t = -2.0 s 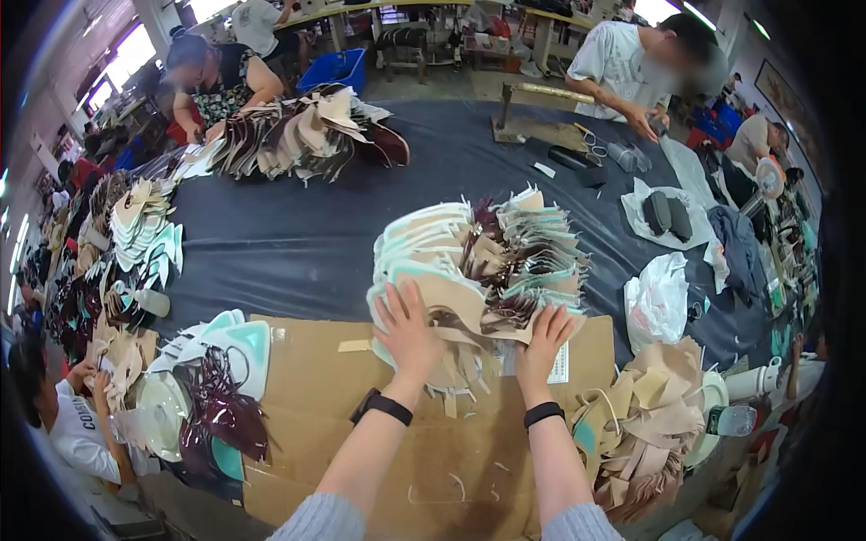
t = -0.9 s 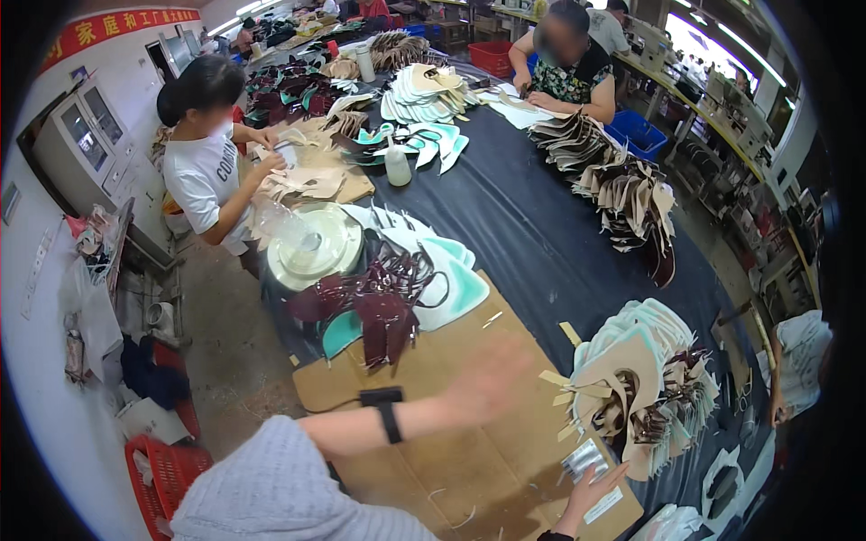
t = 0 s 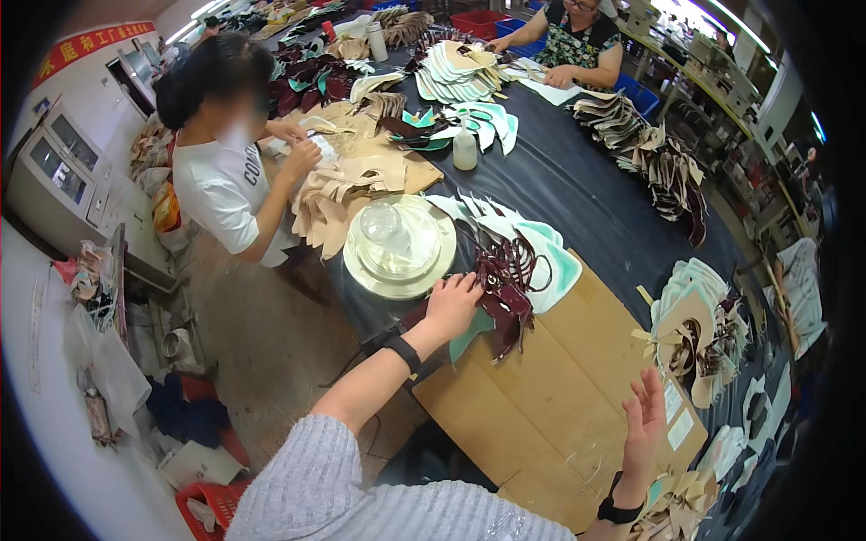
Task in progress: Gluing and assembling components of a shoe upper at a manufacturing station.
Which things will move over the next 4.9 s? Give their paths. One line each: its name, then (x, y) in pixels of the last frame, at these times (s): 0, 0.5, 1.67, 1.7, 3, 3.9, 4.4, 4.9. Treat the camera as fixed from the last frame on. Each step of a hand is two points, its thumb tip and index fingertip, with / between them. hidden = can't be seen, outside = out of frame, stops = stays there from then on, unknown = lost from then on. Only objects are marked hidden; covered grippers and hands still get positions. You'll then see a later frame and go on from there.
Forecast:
burgundy shoe upper with white and teal backing: (490, 295) (481, 300) (577, 329) (586, 329) (692, 463) (707, 458) (665, 475) (612, 428)
left hand: (476, 314)/(481, 280) (466, 281)/(458, 262) (606, 353)/(600, 347) (600, 366)/(595, 360) (672, 473)/(683, 459) (647, 493)/(667, 467) (588, 496)/(588, 491) (560, 481)/(557, 474)
right hand: (637, 403)/(655, 371) (609, 411)/(618, 387) (627, 334)/(606, 323) (621, 330)/(600, 322) (715, 466)/(706, 466) (733, 461)/(714, 440) (694, 463)/(680, 459) (638, 413)/(634, 411)

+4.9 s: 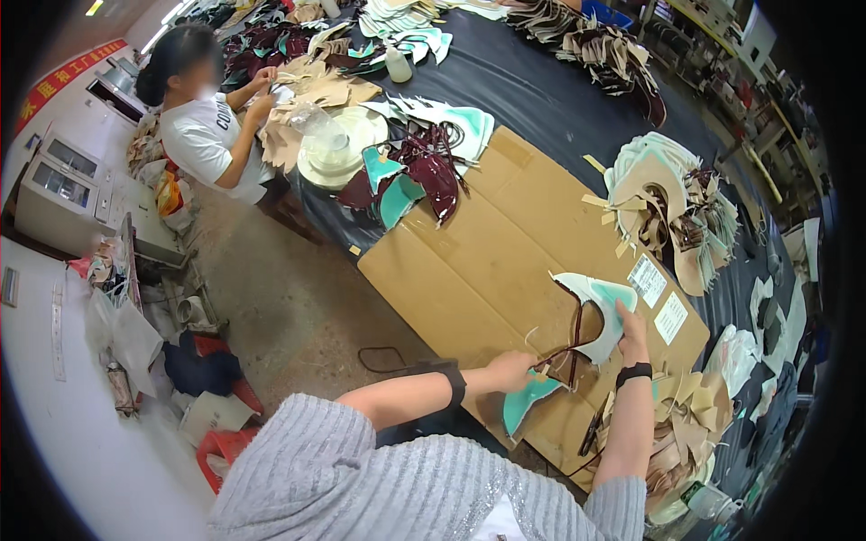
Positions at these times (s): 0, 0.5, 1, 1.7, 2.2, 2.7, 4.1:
right hand: (620, 304)/(617, 303) (599, 361)/(596, 364) (565, 358)/(562, 372) (543, 377)/(551, 380) (538, 385)/(552, 395) stops

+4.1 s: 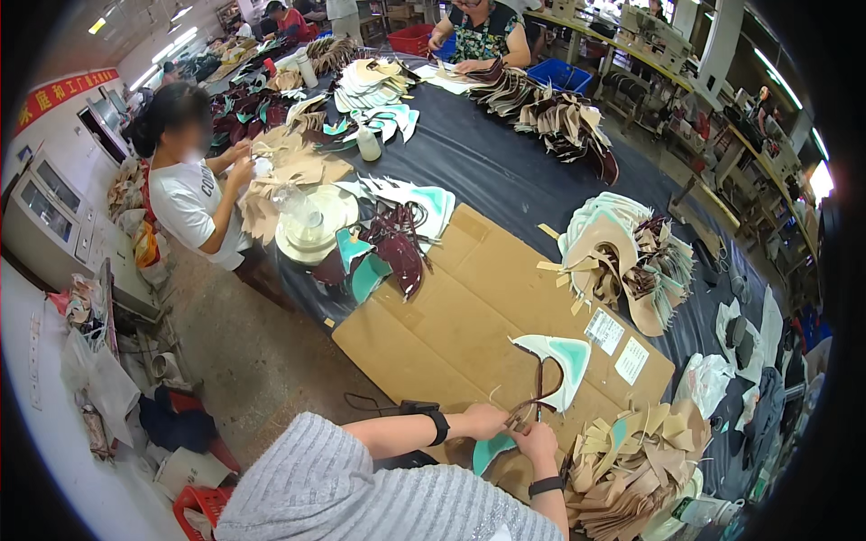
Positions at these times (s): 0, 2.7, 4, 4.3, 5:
burgundy shoe upper with white and teal backing: (552, 372) (545, 370) (525, 375) (532, 371) (511, 363)
right hand: (506, 434)/(522, 441) (511, 430)/(517, 435) (505, 439)/(508, 436) (565, 461)/(573, 455) outside/(680, 540)

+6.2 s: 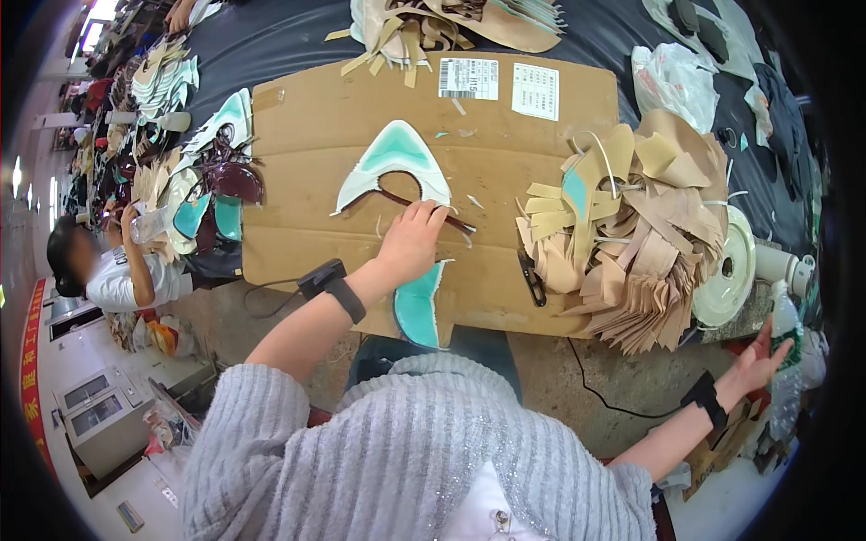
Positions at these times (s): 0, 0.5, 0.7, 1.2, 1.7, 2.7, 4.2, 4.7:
burgundy shoe upper with white and teal backing: (406, 183) (403, 169) (403, 169) (403, 169) (403, 169) (420, 176) (443, 174) (435, 186)
clear plastic glue bottle with green label: (785, 362) (447, 124) (410, 100) (335, 195) (348, 191) (443, 201) (489, 251) (516, 243)
left hand: (427, 240)/(446, 212) (374, 245)/(369, 220) (373, 248)/(364, 218) (354, 240)/(337, 224) (352, 240)/(334, 225) (419, 301)/(414, 304) stops
right hand: (788, 341)/(785, 325) (435, 145)/(452, 125) (418, 117)/(432, 108) (349, 216)/(362, 194) (355, 218)/(362, 191) (432, 219)/(450, 198) (474, 257)/(484, 241) (481, 239)/(501, 222)

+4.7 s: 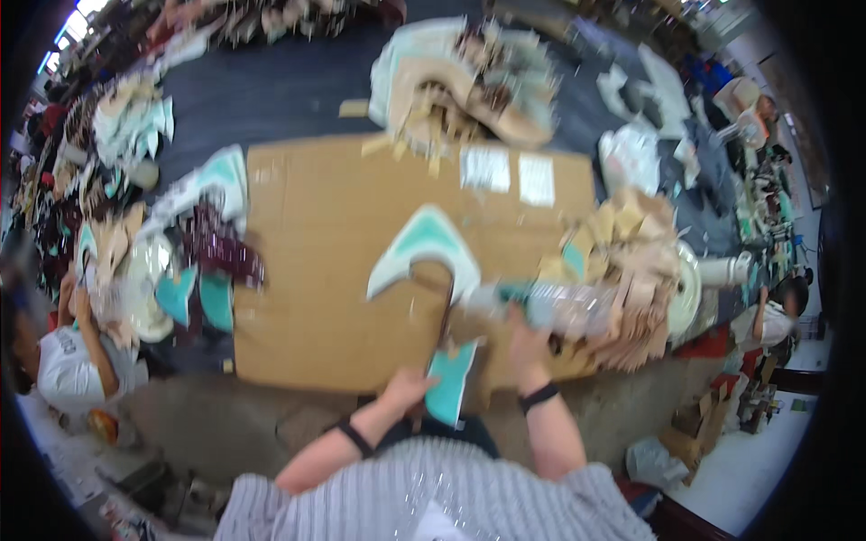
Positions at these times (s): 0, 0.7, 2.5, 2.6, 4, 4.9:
burgundy shoe upper with white and teal backing: (433, 264) (443, 256) (435, 233) stops
clear plastic glue bottle with green label: (548, 306) (608, 283) (710, 281) stops
beige shoe lining piece: hidden hidden (745, 199) (760, 206) (474, 325) (464, 276)
left hand: (437, 378)/(436, 384) (440, 369)/(435, 392) (420, 284)/(421, 285) (444, 283)/(444, 280) (444, 347)/(439, 306) (462, 224)/(468, 167)
right hand: (511, 308)/(524, 291) (610, 278)/(598, 257) (753, 205)/(749, 196) (762, 209)/(758, 198) (483, 336)/(466, 315) (428, 289)/(470, 178)

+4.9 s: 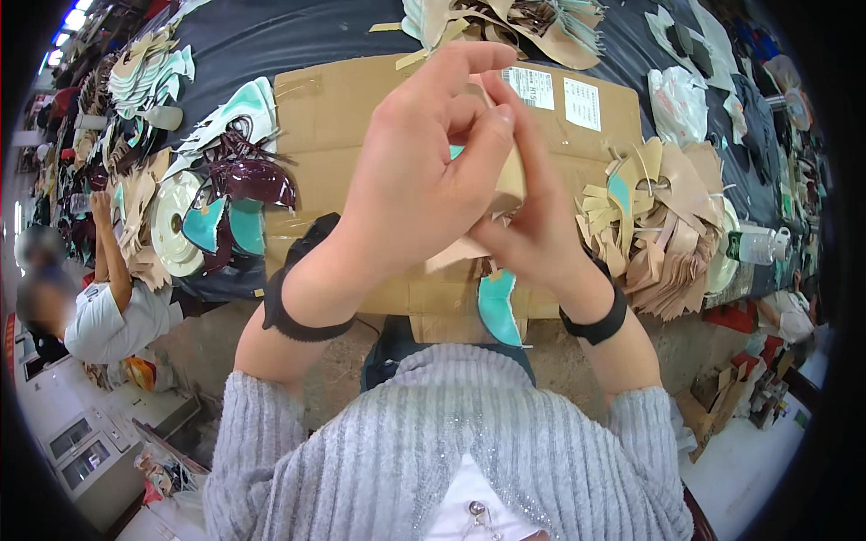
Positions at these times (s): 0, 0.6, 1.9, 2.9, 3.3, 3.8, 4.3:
beige shoe lining piece: (498, 183) (589, 312) (486, 201) (470, 202) (470, 178) stops
left hand: (495, 126)/(500, 71) (512, 429)/(471, 416) (470, 296)/(464, 286) (444, 203)/(442, 200) (440, 173)/(433, 178) stops
right hand: (459, 197)/(502, 81) (639, 320)/(623, 245) (522, 212)/(517, 209) (507, 214)/(504, 218) (507, 184)/(508, 195) stops

